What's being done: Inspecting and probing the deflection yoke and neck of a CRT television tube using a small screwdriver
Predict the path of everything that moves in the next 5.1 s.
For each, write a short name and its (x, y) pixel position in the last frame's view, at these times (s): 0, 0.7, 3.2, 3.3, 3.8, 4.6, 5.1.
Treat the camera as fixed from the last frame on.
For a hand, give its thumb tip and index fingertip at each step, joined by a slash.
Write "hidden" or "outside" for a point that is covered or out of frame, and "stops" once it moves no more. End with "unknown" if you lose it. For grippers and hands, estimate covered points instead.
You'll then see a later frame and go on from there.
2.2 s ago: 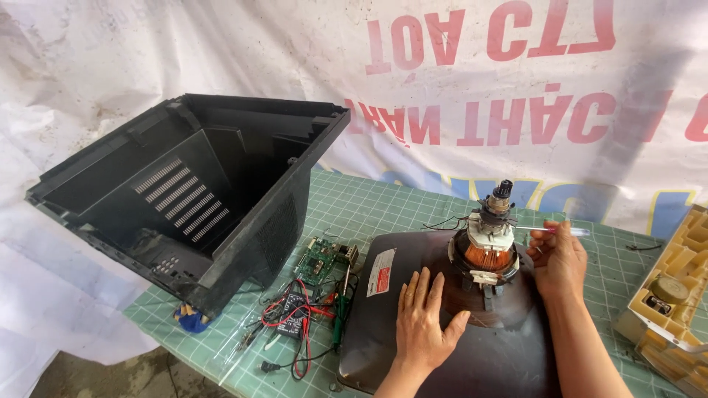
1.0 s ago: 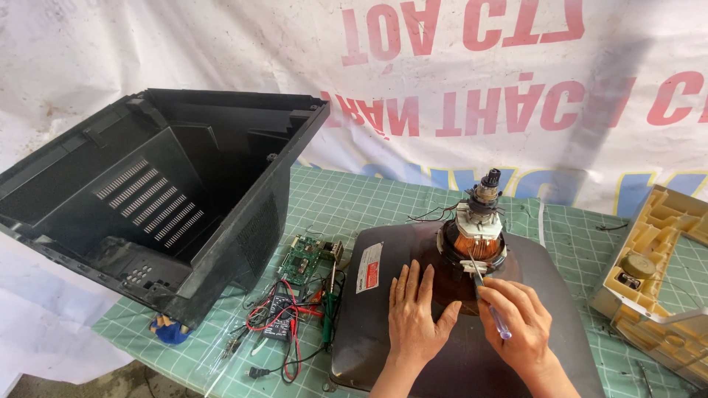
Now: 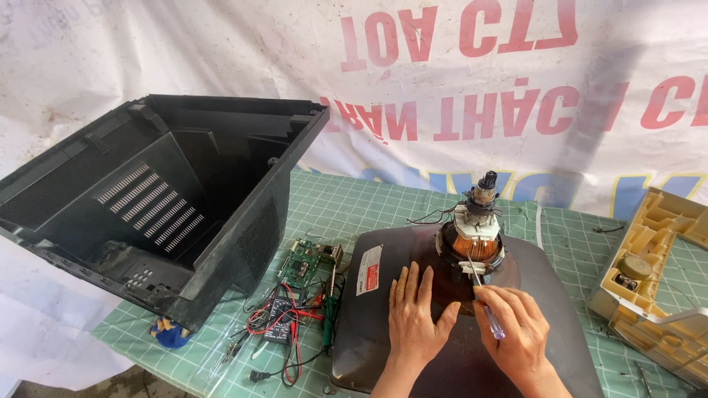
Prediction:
small screwdriver with clear purple handle: (485, 303) (470, 298) (500, 302) (503, 302) (508, 304) (541, 284) (549, 272)
left hand: (456, 303)/(430, 268) (454, 303)/(429, 268) outside outside/(212, 381) (406, 330)/(400, 307) stops
right hand: (477, 301)/(479, 291) (462, 297)/(462, 286) (495, 304)/(495, 292) (497, 305)/(497, 292) (501, 304)/(503, 293) (540, 284)/(537, 275) (546, 268)/(541, 268)

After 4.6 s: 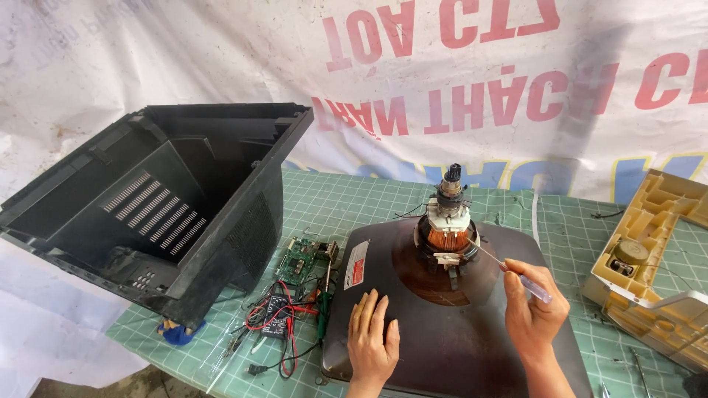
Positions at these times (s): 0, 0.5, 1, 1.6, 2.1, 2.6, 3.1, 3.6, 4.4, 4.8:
small screwdriver with clear purple handle: (513, 273) (525, 261) (523, 265) (515, 277) (513, 279) (516, 273) (522, 268) (522, 278) (521, 279) (516, 283)
right hand: (512, 274)/(509, 265) (521, 257)/(517, 258) (519, 259)/(518, 258) (514, 276)/(512, 270) (510, 279)/(508, 274) (512, 271)/(510, 266) (515, 263)/(517, 257) (517, 273)/(518, 270) (515, 275)/(516, 272) (511, 280)/(511, 277)

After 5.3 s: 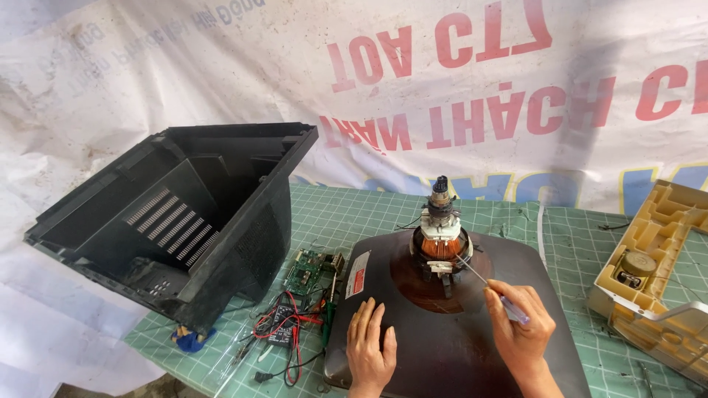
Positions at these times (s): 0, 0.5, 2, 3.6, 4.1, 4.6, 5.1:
small screwdriver with clear purple handle: (496, 294) (504, 317) (575, 362) hidden hidden hidden hidden
green-handled soldering iron: (330, 310) (330, 310) (330, 310) (327, 306) (322, 304) (319, 308) (315, 321)
left hand: (390, 327)/(382, 305) (390, 330)/(384, 306) (334, 314)/(322, 300) (328, 351)/(332, 327) (318, 333)/(319, 323) (313, 328)/(315, 322) (326, 342)/(328, 346)
right hand: (489, 290)/(491, 286) (495, 313)/(497, 308) (570, 357)/(565, 351) unknown

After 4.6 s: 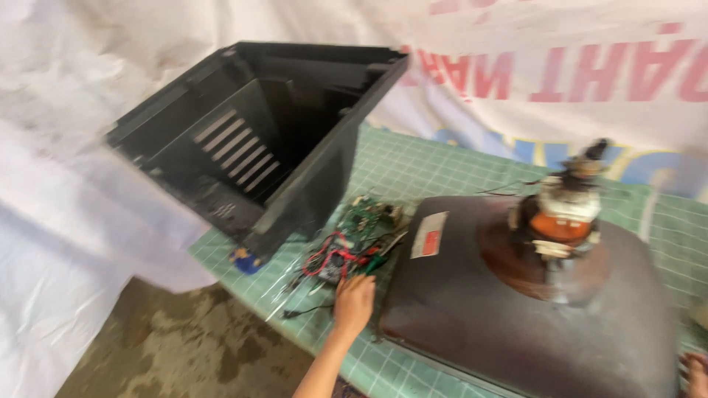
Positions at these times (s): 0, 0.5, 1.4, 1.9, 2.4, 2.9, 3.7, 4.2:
CRT picture tube with copper yoke: (531, 285) (532, 304) (539, 300) (534, 302) (536, 310) (530, 308) stops
left hand: (371, 284)/(372, 277) (384, 301)/(382, 304) (383, 294)/(384, 308) (376, 279)/(379, 302) (372, 327)/(370, 335) (369, 286)/(369, 297) (362, 319)/(363, 320) (361, 315)/(364, 307)
right hand: (696, 345)/(690, 340) (692, 273)/(678, 273) (664, 241)/(645, 247) (694, 272)/(675, 278) (663, 246)/(646, 250) (702, 287)/(680, 296) (689, 277)/(672, 281) (702, 284)/(682, 287)

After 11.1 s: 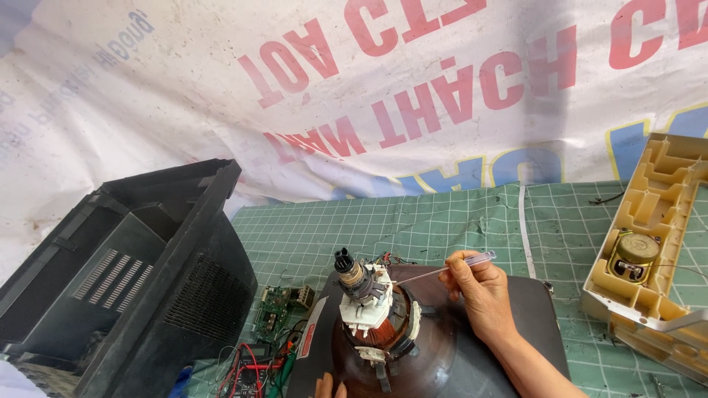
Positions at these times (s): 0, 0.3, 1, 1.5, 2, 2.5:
small screwdriver with clear purple handle: (451, 268) (451, 268) (463, 325) outside stops
right hand: (455, 261)/(448, 268) (456, 262)/(449, 265) (455, 321)/(453, 318) outside stops

